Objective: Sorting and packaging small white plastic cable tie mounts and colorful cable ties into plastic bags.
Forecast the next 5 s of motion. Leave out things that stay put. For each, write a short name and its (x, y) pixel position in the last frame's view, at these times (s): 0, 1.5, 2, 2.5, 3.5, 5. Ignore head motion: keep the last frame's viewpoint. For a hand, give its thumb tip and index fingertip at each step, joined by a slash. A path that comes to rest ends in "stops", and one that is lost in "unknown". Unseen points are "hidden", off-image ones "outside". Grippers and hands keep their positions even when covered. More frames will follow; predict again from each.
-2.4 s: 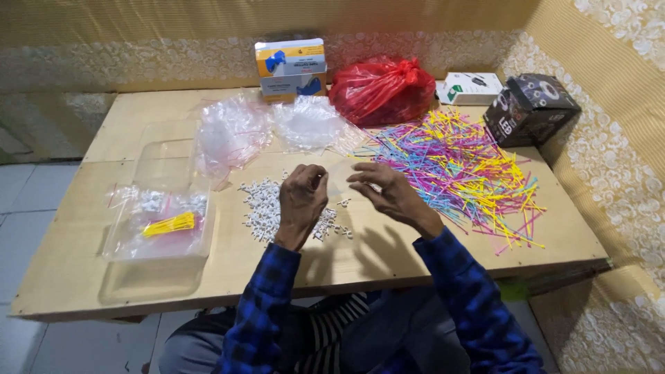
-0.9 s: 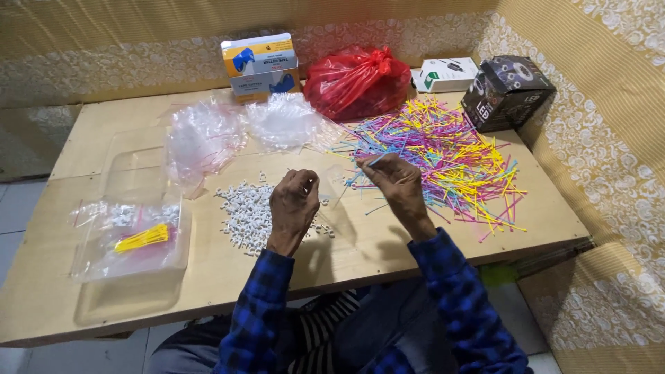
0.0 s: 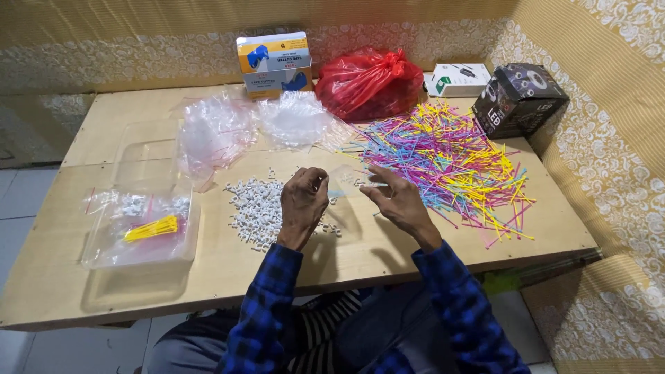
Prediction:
bunch of light blue cable ties: hidden (419, 172) (409, 177) (398, 188) hidden (415, 167)
right hand: (363, 191)/(367, 167) (416, 170)/(412, 164) (404, 169)/(401, 168) (398, 184)/(395, 181) (391, 180)/(389, 179) (409, 165)/(410, 153)

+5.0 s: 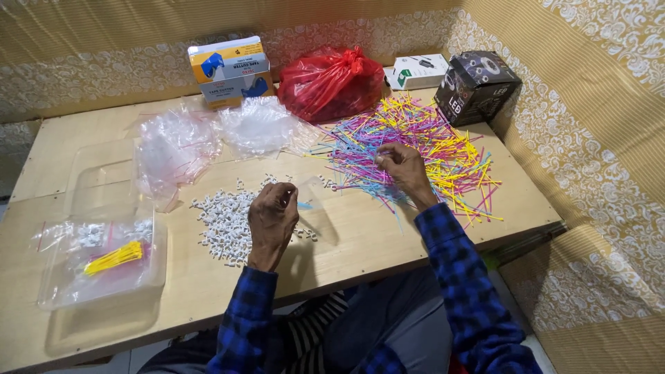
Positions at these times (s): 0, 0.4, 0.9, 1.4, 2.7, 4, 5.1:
bunch of light blue cable ties: (382, 162) (396, 155) (400, 155) (375, 174) (314, 183) hidden hidden
right hand: (376, 160)/(376, 148) (391, 148)/(389, 142) (396, 152)/(391, 145) (376, 173)/(368, 168) (327, 179)/(327, 178) (370, 192)/(367, 184) (381, 164)/(375, 156)

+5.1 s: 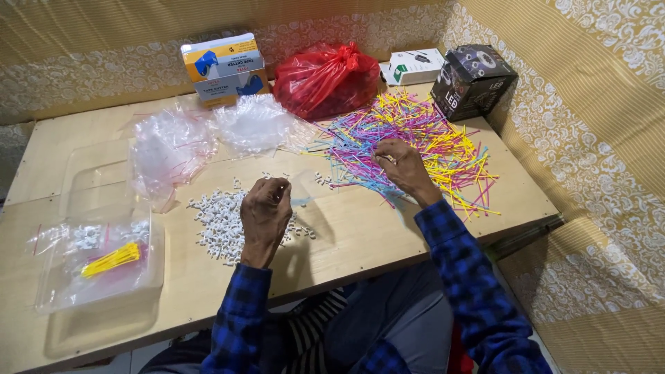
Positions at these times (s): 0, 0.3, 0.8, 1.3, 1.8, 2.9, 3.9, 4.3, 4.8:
bunch of light blue cable ties: (380, 161) (377, 165) (372, 176) (367, 185) (379, 155) (378, 160) (310, 174) (299, 198) hidden
right hand: (377, 161)/(371, 153) (373, 161)/(370, 158) (361, 164)/(365, 163) (365, 167)/(364, 166) (374, 162)/(369, 150) (372, 159)/(369, 154) (311, 176)/(310, 168) (331, 180)/(323, 171) (380, 181)/(376, 178)

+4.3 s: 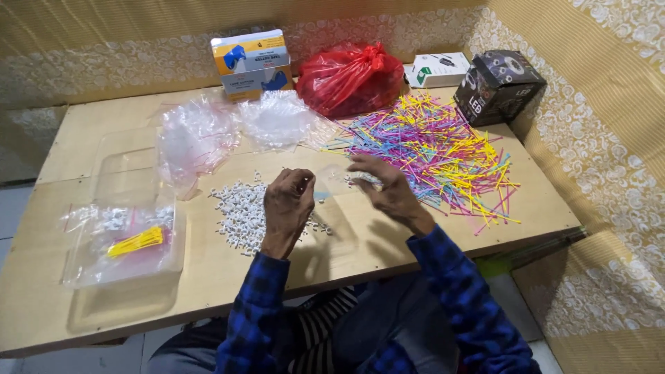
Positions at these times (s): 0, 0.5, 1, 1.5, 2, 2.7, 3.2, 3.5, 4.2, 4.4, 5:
bunch of light blue cable ties: hidden hidden hidden hidden (412, 192) (384, 189) (382, 197) (372, 171) (325, 195) (324, 194) hidden
right hand: (354, 179)/(347, 169) (399, 184)/(395, 180) (426, 175)/(420, 164) (404, 197)/(401, 188) (412, 187)/(408, 181) (383, 189)/(380, 185) (377, 198)/(373, 192) (364, 179)/(364, 172) (336, 180)/(334, 174) (338, 179)/(335, 175) (327, 271)/(323, 253)

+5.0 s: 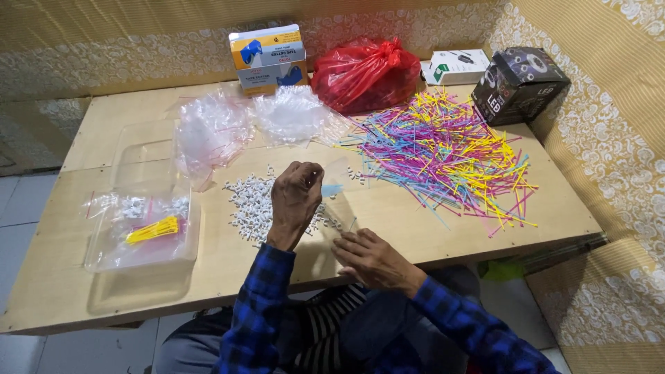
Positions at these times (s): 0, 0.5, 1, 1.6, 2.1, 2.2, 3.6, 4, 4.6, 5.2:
small clear zip bag: (336, 182) (338, 184) (339, 188) (347, 197) (356, 201) (357, 202) (353, 202) stops
single light blue cable tie: (350, 228) (351, 250) (366, 183) hidden hidden hidden hidden hidden hidden hidden
bunch of light blue cable ties: hidden hidden hidden hidden hidden hidden (428, 157) (422, 176) (405, 168) (415, 160)
left hand: (319, 173)/(321, 176) (323, 175)/(324, 177) (323, 179)/(325, 185) (333, 186)/(335, 190) (341, 187)/(344, 192) (341, 188)/(343, 193) (337, 187)/(339, 193) stops
right hand: (336, 269)/(333, 251) (358, 284)/(345, 275) (368, 192)/(371, 190) (345, 210)/(347, 199) (405, 186)/(405, 180) (406, 184)/(405, 178) (421, 154)/(420, 148) (421, 177)/(419, 174) (406, 168)/(402, 164) (413, 161)/(409, 156)

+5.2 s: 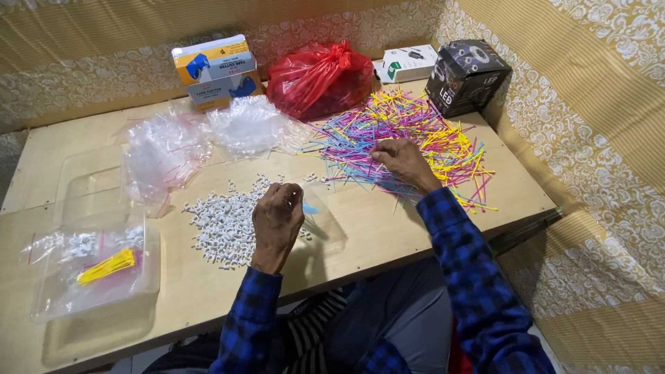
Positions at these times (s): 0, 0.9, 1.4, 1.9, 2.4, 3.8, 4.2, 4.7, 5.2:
small clear zip bag: (315, 205) (313, 206) (314, 205) (314, 204) (311, 205) (304, 204) stops
bunch of light blue cable ties: (375, 158) (367, 175) (375, 173) (392, 155) (349, 168) (344, 172) (348, 176) (347, 172) (353, 166)
left hand: (297, 193)/(299, 197) (294, 193)/(297, 198) (296, 193)/(299, 198) (295, 193)/(299, 197) (293, 193)/(296, 198) (286, 193)/(289, 198) (284, 193)/(287, 197) (282, 194)/(285, 198) (289, 190)/(290, 192)
right hand: (373, 159)/(369, 154) (367, 177)/(364, 171) (373, 168)/(370, 163) (394, 158)/(387, 149) (349, 172)/(349, 165) (350, 183)/(345, 172) (350, 178)/(349, 172) (346, 176)/(346, 165) (349, 160)/(344, 153)

